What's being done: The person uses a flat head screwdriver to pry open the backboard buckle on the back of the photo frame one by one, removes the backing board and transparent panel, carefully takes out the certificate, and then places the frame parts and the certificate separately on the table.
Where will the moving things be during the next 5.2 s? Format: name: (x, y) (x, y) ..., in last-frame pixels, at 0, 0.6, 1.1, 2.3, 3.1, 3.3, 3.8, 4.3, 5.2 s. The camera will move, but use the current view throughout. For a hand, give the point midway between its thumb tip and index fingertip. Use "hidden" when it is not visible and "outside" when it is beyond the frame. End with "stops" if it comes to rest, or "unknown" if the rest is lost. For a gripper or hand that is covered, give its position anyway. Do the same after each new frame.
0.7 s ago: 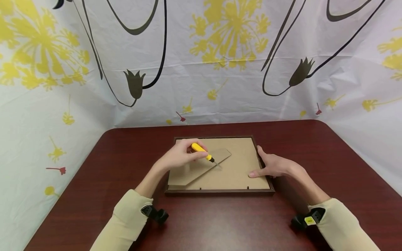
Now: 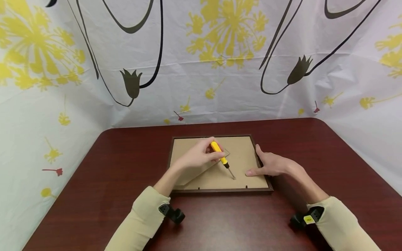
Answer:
yellow-handled screwdriver: (223, 160) (237, 164) (237, 163) (252, 170) (245, 164) (244, 165) (245, 169) (245, 171) (234, 170)
left hand: (227, 154) (241, 155) (243, 150) (259, 171) (252, 157) (251, 158) (251, 163) (252, 166) (239, 165)

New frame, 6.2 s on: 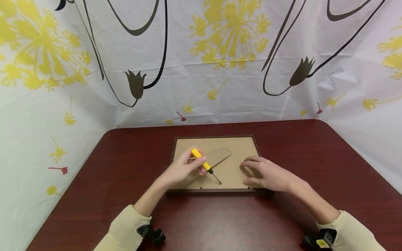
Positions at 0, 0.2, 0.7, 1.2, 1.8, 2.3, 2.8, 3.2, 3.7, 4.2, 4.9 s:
yellow-handled screwdriver: (206, 165) (202, 166) (192, 165) (191, 165) (195, 164) (197, 167) (198, 171) (197, 173) (200, 167) (186, 152) (158, 158)
left hand: (209, 159) (204, 159) (197, 159) (196, 158) (201, 158) (202, 162) (205, 173) (205, 176) (205, 162) (191, 142) (162, 145)
right hand: (245, 174) (240, 177) (229, 183) stops

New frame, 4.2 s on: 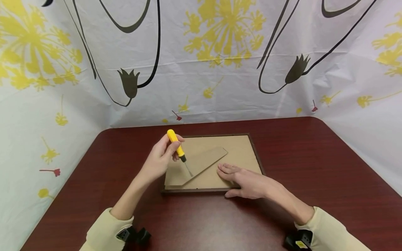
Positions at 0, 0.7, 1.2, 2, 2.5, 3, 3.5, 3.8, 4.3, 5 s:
yellow-handled screwdriver: (180, 152) (152, 158) (143, 171) (144, 190) (142, 194) stops
left hand: (185, 142) (156, 145) (150, 159) (151, 181) (150, 185) (149, 185) (158, 169) (165, 168) (171, 171) (173, 173)

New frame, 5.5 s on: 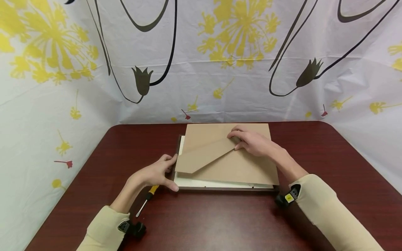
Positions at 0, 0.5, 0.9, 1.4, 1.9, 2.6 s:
brown backing board with stand: (228, 153) (243, 147) (258, 144) (270, 146) (264, 159) (262, 161)
right hand: (234, 143) (250, 137) (264, 134) (277, 135) (270, 149) (282, 146)

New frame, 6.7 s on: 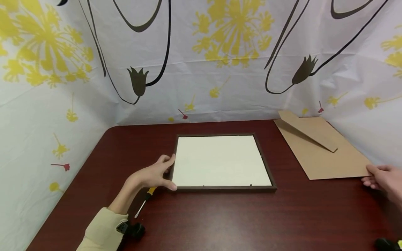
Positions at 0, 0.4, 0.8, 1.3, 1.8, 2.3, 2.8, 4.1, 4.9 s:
left hand: (180, 169) (180, 169) (180, 169) (180, 169) (180, 172) (183, 163) (186, 155) (187, 156) (191, 162)

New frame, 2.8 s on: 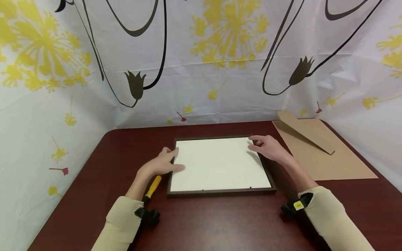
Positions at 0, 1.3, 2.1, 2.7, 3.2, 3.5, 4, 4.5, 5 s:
paper certificate: (218, 162) (219, 163) (223, 164) (221, 163) (220, 171) (224, 176) (220, 169) (209, 147) (201, 132)
dark wooden photo frame: (218, 164) (219, 165) (222, 169) stops
left hand: (184, 157) (185, 159) (189, 164) (217, 156) (225, 155) (230, 157) (223, 154) (204, 140) (178, 127)
right hand: (253, 143) (251, 145) (258, 138) (244, 138) (231, 145) (226, 148) (230, 144) (240, 134) (243, 132)

